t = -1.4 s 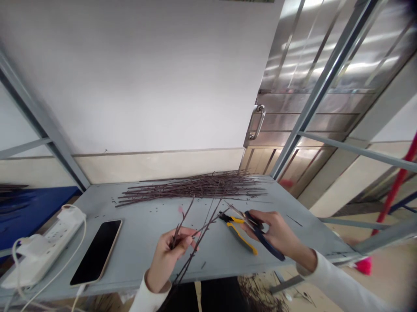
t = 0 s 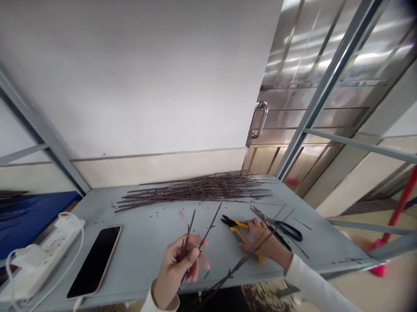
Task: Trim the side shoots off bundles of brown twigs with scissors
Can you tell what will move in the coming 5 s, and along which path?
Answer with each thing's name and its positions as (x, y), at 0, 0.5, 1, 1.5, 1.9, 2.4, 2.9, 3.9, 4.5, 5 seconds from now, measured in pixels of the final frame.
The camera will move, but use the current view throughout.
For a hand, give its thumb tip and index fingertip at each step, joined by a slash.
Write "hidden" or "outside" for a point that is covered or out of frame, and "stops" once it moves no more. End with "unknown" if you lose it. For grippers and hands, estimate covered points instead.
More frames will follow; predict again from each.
small bunch of brown twigs: (186, 251) (185, 254) (185, 255) (185, 257) (185, 258) (183, 252) (174, 242) (187, 252) (198, 258) (190, 253)
yellow-handled cutting pliers: (241, 231) (240, 222) (241, 222) (240, 226) (234, 216) (231, 222) (230, 241) (257, 241) (249, 228) (328, 223)
left hand: (199, 246)/(204, 246) (199, 249)/(200, 252) (198, 249)/(199, 252) (200, 254)/(203, 257) (198, 251)/(195, 253) (195, 248)/(193, 250) (187, 240)/(189, 240) (186, 249)/(196, 241) (194, 261)/(203, 241) (185, 258)/(188, 247)
right hand: (242, 243)/(243, 227) (242, 227)/(236, 225) (246, 231)/(234, 208) (243, 232)/(232, 209) (237, 217)/(237, 199) (228, 223)/(231, 206) (232, 240)/(233, 248) (257, 240)/(261, 248) (245, 230)/(257, 238) (326, 213)/(298, 217)

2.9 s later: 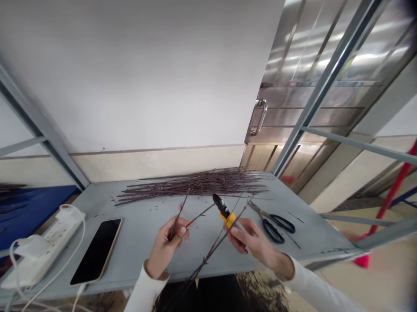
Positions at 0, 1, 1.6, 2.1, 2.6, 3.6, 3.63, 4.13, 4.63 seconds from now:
small bunch of brown twigs: (175, 231) (187, 241) (197, 247) (190, 242) (184, 238) (190, 231) (190, 231) (186, 230) (184, 227)
yellow-handled cutting pliers: (231, 222) (255, 224) (248, 214) (320, 210) (258, 215) (240, 222) stops
left hand: (187, 229)/(189, 230) (186, 239)/(196, 231) (193, 249)/(202, 231) (185, 246)/(188, 237) (188, 235)/(191, 228) (205, 232)/(202, 230) (205, 232)/(203, 231) (200, 226)/(201, 228) (190, 222)/(196, 223)
right hand: (230, 229)/(230, 237) (254, 229)/(257, 236) (242, 221)/(253, 228) (318, 203)/(293, 208) (251, 219)/(255, 219) (226, 228)/(221, 214) (222, 231)/(215, 216) (237, 276)/(226, 254) (270, 272)/(261, 264)

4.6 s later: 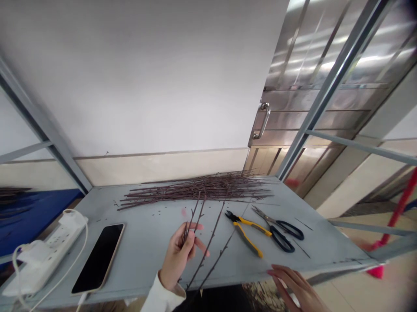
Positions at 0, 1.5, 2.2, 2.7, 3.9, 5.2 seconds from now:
small bunch of brown twigs: (188, 234) (192, 232) (199, 231) (195, 231) (189, 236) (221, 259)
left hand: (194, 228)/(201, 229) (206, 235)/(204, 232) (216, 234)/(214, 232) (207, 228)/(208, 225) (205, 236)/(201, 238) (224, 255)/(230, 259)
right hand: (278, 283)/(268, 273) (280, 240)/(280, 231) (292, 237)/(291, 230) unknown

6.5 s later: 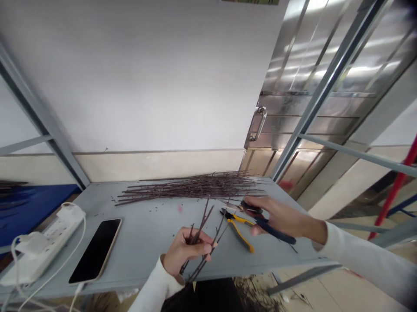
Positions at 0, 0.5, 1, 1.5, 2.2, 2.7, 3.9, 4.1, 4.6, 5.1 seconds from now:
small bunch of brown twigs: (195, 241) (190, 237) (187, 235) (188, 236) (188, 235) (187, 233) (187, 239) stops
dark blue-handled scissors: (259, 220) (270, 227) (287, 228) (273, 223) stops
yellow-handled cutting pliers: (238, 225) (238, 225) (238, 225) (238, 225) (234, 214) (239, 213) (237, 218) (238, 218) (238, 213) (238, 213)
left hand: (214, 248)/(211, 246) (203, 239)/(202, 238) (198, 237)/(198, 238) (200, 238)/(198, 238) (202, 236)/(199, 239) (199, 233)/(198, 237) (204, 240)/(208, 237) (206, 242)/(209, 239) (207, 241)/(211, 236) (204, 237)/(206, 232)
right hand: (245, 233)/(255, 217) (255, 244)/(266, 229) (284, 231)/(293, 232) (247, 233)/(247, 219) (236, 224)/(231, 214) (246, 225)/(233, 208) (239, 224)/(228, 224) (238, 225)/(230, 225) (238, 222)/(231, 216) unknown

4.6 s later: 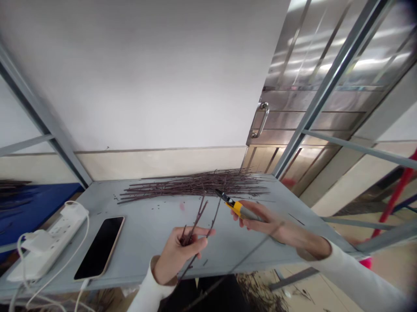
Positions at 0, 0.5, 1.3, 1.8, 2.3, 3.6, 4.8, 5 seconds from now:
small bunch of brown twigs: (189, 237) (187, 237) (185, 237) (185, 237) (188, 236) (198, 238) (190, 233) (202, 242)
yellow-handled cutting pliers: (241, 210) (241, 210) (242, 211) (243, 211) hidden (240, 221) (245, 231) (247, 221)
left hand: (210, 239)/(213, 233) (206, 234)/(209, 229) (204, 235)/(206, 230) (204, 235)/(207, 231) (206, 235)/(209, 234) (212, 234)/(208, 250) (206, 233)/(204, 243) (212, 237)/(212, 244)

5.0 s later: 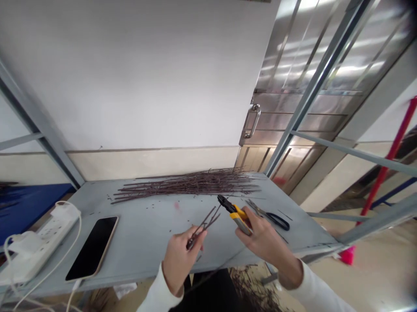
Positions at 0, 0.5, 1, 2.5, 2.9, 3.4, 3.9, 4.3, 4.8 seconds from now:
small bunch of brown twigs: (195, 237) (188, 231) (194, 235) (191, 237) (188, 231) (187, 227) (192, 227) (198, 232) (194, 226)
yellow-handled cutting pliers: (238, 217) (237, 225) hidden (247, 225) (243, 223) (242, 248) (240, 230) (248, 215) (241, 226)
left hand: (204, 233)/(205, 239) (197, 224)/(200, 229) (208, 232)/(201, 245) (209, 243)/(199, 254) (206, 231)/(194, 236) (206, 225)/(193, 233) (206, 222)/(203, 233) (204, 225)/(204, 236) (205, 219)/(205, 227)
right hand: (240, 228)/(244, 222) (240, 241)/(241, 237) unknown

